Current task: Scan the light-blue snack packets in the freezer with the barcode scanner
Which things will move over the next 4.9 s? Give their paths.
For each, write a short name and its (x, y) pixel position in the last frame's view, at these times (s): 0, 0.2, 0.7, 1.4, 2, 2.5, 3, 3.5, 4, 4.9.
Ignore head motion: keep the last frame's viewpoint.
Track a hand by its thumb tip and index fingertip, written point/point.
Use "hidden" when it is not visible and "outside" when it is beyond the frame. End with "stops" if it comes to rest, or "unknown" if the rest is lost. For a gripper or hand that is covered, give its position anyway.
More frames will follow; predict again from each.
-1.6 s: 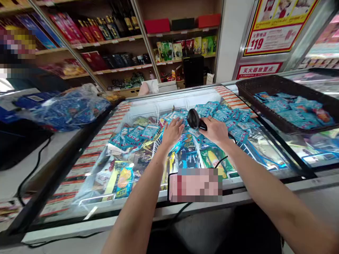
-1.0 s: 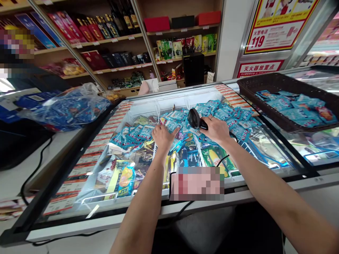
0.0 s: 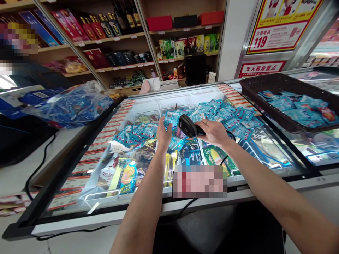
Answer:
black handheld barcode scanner: (190, 127) (189, 128) (189, 128) (197, 120) (197, 120) (198, 119) (198, 120) (197, 121) (196, 122) (192, 125)
light-blue snack packet: (172, 119) (173, 119) (173, 119) (157, 126) hidden hidden hidden hidden hidden hidden
left hand: (171, 125)/(168, 117) (172, 125)/(169, 117) (172, 125)/(169, 117) (172, 126)/(173, 125) (180, 124)/(179, 115) (179, 124)/(176, 126) (182, 125)/(180, 121) (175, 126)/(169, 116) (173, 125)/(167, 113) (172, 125)/(173, 115)
right hand: (197, 134)/(197, 125) (196, 135)/(195, 126) (196, 136)/(196, 126) (203, 127)/(204, 119) (203, 127)/(204, 120) (203, 127)/(204, 119) (203, 128)/(204, 120) (202, 129)/(205, 120) (201, 129)/(203, 121) (199, 132)/(200, 124)

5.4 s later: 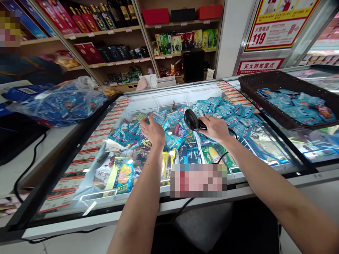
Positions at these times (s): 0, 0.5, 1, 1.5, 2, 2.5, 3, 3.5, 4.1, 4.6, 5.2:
black handheld barcode scanner: (193, 121) (194, 119) (194, 116) (194, 116) (194, 118) (192, 120) (191, 122) (190, 123) (190, 123) (197, 114) (198, 114)
light-blue snack packet: hidden hidden (171, 119) (171, 118) (167, 115) (171, 115) (172, 116) (172, 116) (172, 117) (155, 121) hidden
left hand: (158, 123)/(154, 114) (174, 123)/(172, 120) (176, 122)/(167, 121) (172, 121)/(166, 119) (166, 122)/(160, 115) (165, 122)/(164, 115) (165, 122)/(164, 115) (165, 121)/(165, 115) (166, 121)/(165, 115) (168, 122)/(166, 114) (179, 124)/(178, 117)
right hand: (199, 129)/(200, 120) (199, 127)/(200, 116) (199, 124)/(201, 115) (199, 125)/(201, 116) (199, 126)/(201, 117) (198, 127)/(200, 120) (197, 130)/(198, 121) (197, 131)/(198, 122) (197, 131)/(197, 121) (202, 124)/(204, 113) (203, 123)/(205, 114)

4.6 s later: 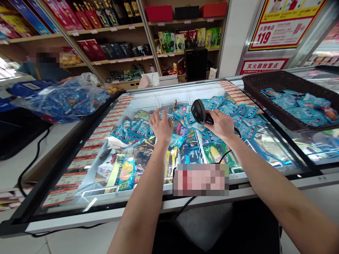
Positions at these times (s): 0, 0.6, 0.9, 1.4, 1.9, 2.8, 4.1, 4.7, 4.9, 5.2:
black handheld barcode scanner: (201, 113) (201, 112) (201, 113) (200, 114) (200, 114) (200, 115) (193, 123) stops
light-blue snack packet: hidden hidden hidden hidden (184, 124) (179, 120) (176, 116) stops
left hand: (171, 120)/(169, 112) (182, 122)/(181, 116) (184, 122)/(181, 123) (185, 126)/(184, 114) (186, 124)/(188, 119) (182, 123)/(178, 113) (177, 119)/(174, 113) stops
right hand: (205, 122)/(207, 112) (206, 122)/(209, 113) (206, 122)/(208, 113) (205, 123)/(207, 114) (205, 122)/(207, 114) (204, 123)/(207, 115) (198, 131)/(199, 121) stops

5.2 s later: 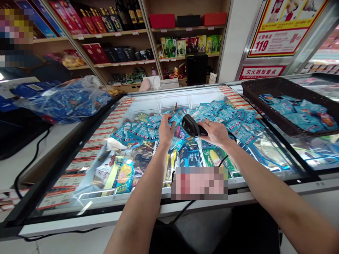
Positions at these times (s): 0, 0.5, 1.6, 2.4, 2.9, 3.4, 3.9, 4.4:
black handheld barcode scanner: (193, 127) (193, 126) (198, 119) (197, 120) (197, 121) (197, 121) (195, 123) (193, 127)
light-blue snack packet: (177, 118) (177, 118) (167, 121) hidden hidden hidden hidden hidden
left hand: (175, 122)/(172, 117) (176, 123)/(173, 117) (182, 125)/(179, 124) (177, 123)/(168, 113) (171, 121)/(164, 116) (173, 122)/(168, 117) (174, 122)/(171, 117) (174, 122)/(172, 117)
right hand: (198, 134)/(199, 125) (198, 135)/(199, 126) (203, 127)/(205, 118) (203, 129)/(204, 120) (203, 129)/(203, 121) (203, 129)/(203, 120) (201, 131)/(202, 122) (198, 134)/(200, 125)

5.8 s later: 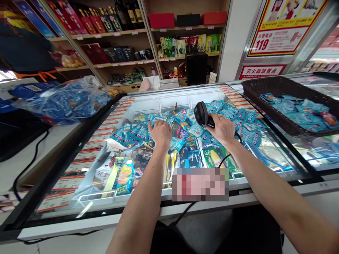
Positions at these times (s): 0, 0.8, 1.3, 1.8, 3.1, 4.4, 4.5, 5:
black handheld barcode scanner: (203, 116) (203, 115) (202, 116) (199, 120) (195, 126) (204, 115) stops
light-blue snack packet: hidden (189, 129) hidden hidden (175, 116) (164, 122) hidden hidden
left hand: (170, 124)/(172, 127) (196, 130)/(191, 126) unknown
right hand: (207, 124)/(210, 115) (207, 124)/(210, 115) (207, 125)/(209, 116) (204, 129)/(205, 119) (203, 132)/(201, 125) (208, 123)/(211, 115) stops

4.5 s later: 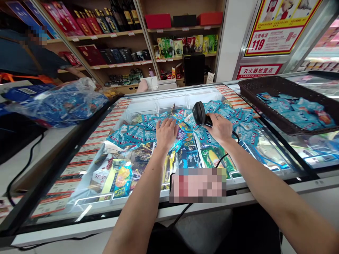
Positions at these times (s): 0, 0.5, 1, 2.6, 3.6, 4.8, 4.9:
black handheld barcode scanner: (201, 115) (200, 116) (199, 117) (197, 120) (195, 123) (190, 128) (190, 128)
light-blue snack packet: hidden hidden (183, 126) hidden (165, 117) (170, 117) (170, 117)
left hand: (178, 126)/(179, 120) (191, 130)/(192, 124) (188, 128)/(183, 125) unknown
right hand: (205, 124)/(208, 115) (205, 124)/(206, 117) (205, 125)/(206, 117) (203, 127)/(203, 120) (202, 130)/(202, 122) (198, 134)/(197, 126) (198, 133)/(197, 126)

